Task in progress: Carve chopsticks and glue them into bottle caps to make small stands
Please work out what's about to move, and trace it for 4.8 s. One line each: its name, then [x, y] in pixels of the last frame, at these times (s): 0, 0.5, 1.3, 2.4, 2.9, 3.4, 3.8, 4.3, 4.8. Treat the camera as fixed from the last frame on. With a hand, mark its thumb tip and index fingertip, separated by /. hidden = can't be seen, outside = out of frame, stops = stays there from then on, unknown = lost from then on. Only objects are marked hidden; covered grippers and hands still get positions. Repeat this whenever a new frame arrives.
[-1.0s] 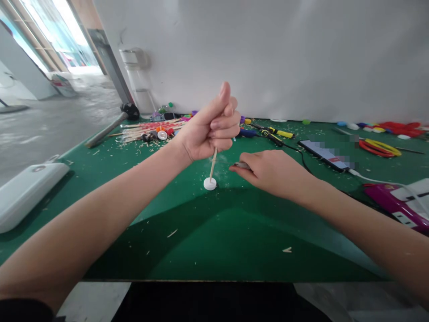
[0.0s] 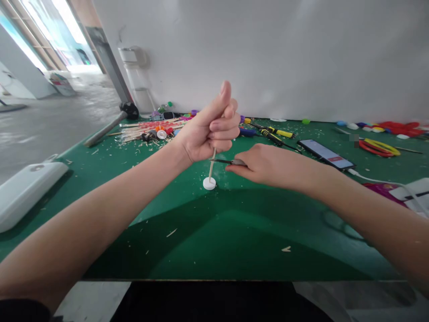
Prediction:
left hand: [216, 78]/[226, 111] [221, 78]/[224, 111] [213, 78]/[226, 109] [229, 79]/[228, 114] [217, 79]/[222, 111] [208, 79]/[221, 107] [221, 76]/[223, 110] [215, 80]/[221, 112] [215, 80]/[225, 110]
right hand: [228, 168]/[251, 176] [234, 164]/[249, 162] [231, 164]/[245, 163] [229, 166]/[251, 173] [230, 167]/[252, 173] [231, 163]/[245, 162] [228, 167]/[248, 173] [232, 161]/[248, 163] [232, 162]/[247, 162]

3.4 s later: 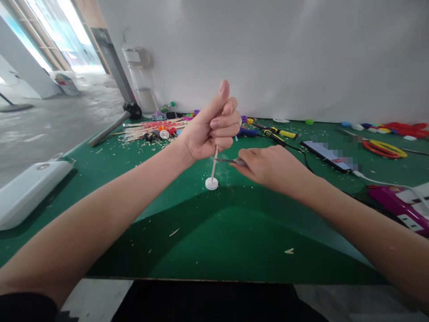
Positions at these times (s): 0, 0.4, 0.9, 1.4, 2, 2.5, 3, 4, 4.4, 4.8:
yellow utility knife: [241, 162] [242, 164] [244, 160] [243, 161] [244, 162] [242, 162] [250, 164] [273, 150] stops
white bottle cap with chopstick stem: [213, 176] [213, 176] [213, 177] [213, 177] [213, 177] [213, 177] [217, 178] [241, 171] [229, 150] [229, 165]
left hand: [211, 81]/[223, 109] [223, 79]/[225, 112] [217, 82]/[222, 113] [218, 82]/[227, 112] [218, 84]/[229, 110] [227, 81]/[235, 115] [246, 84]/[239, 123] [208, 59]/[215, 95] unknown
right hand: [233, 165]/[246, 163] [230, 168]/[249, 174] [234, 162]/[249, 164] [233, 163]/[248, 164] [233, 165]/[249, 166] [231, 166]/[250, 170] [231, 172]/[249, 177] [236, 153]/[228, 159] [237, 151]/[244, 159] [232, 166]/[239, 174]

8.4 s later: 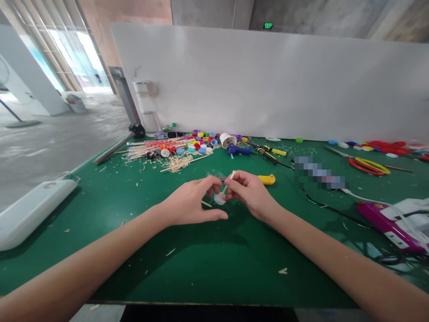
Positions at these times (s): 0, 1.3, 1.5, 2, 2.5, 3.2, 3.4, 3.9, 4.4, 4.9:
yellow utility knife: [264, 180] [264, 180] [264, 180] [244, 179] [230, 201] [221, 196] stops
white bottle cap with chopstick stem: [223, 193] [211, 188] [212, 188] [210, 187] [203, 192] [204, 196] [204, 197] [203, 190] stops
left hand: [224, 211]/[219, 189] [222, 196]/[222, 188] [222, 193]/[222, 188] [217, 184]/[219, 181] [208, 174]/[209, 180] [212, 179]/[214, 185] [213, 181]/[215, 187] [210, 179]/[210, 184] [214, 184]/[207, 189] [211, 182]/[207, 187]
right hand: [225, 179]/[230, 184] [215, 201]/[215, 200] [218, 197]/[217, 197] [239, 182]/[238, 178] [225, 206]/[233, 202] [222, 201]/[232, 198] stops

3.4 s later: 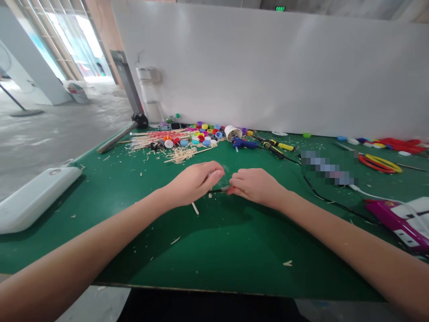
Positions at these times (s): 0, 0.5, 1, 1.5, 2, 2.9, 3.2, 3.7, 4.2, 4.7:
white bottle cap with chopstick stem: [210, 187] [209, 179] [208, 178] [207, 177] [210, 178] [210, 179] [207, 175] [209, 176] stops
left hand: [221, 170]/[222, 177] [217, 168]/[217, 174] [222, 173]/[214, 179] [219, 172]/[213, 177] [221, 174]/[221, 179] [221, 173]/[219, 178] [220, 171]/[208, 176] [220, 172]/[212, 178] stops

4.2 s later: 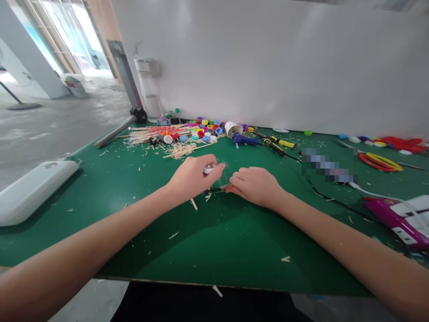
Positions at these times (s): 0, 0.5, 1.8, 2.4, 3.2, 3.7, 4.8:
left hand: [222, 165]/[212, 175] [224, 165]/[211, 177] [219, 162]/[219, 169] [222, 168]/[212, 171] [220, 163]/[211, 174] [220, 168]/[218, 174] [225, 165]/[211, 168]

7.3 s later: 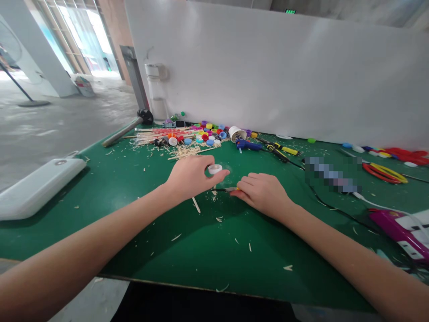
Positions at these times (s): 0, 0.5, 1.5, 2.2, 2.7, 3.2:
yellow utility knife: [235, 189] [235, 189] [232, 190] [242, 188] [250, 191] [249, 201]
left hand: [227, 172]/[207, 175] [223, 170]/[214, 171] [229, 174]/[218, 180] [228, 174]/[214, 174] stops
right hand: [233, 192]/[244, 193] [232, 193]/[243, 192] [231, 193]/[243, 194] [243, 178]/[240, 176] [256, 167]/[254, 165] [253, 182]/[257, 143]

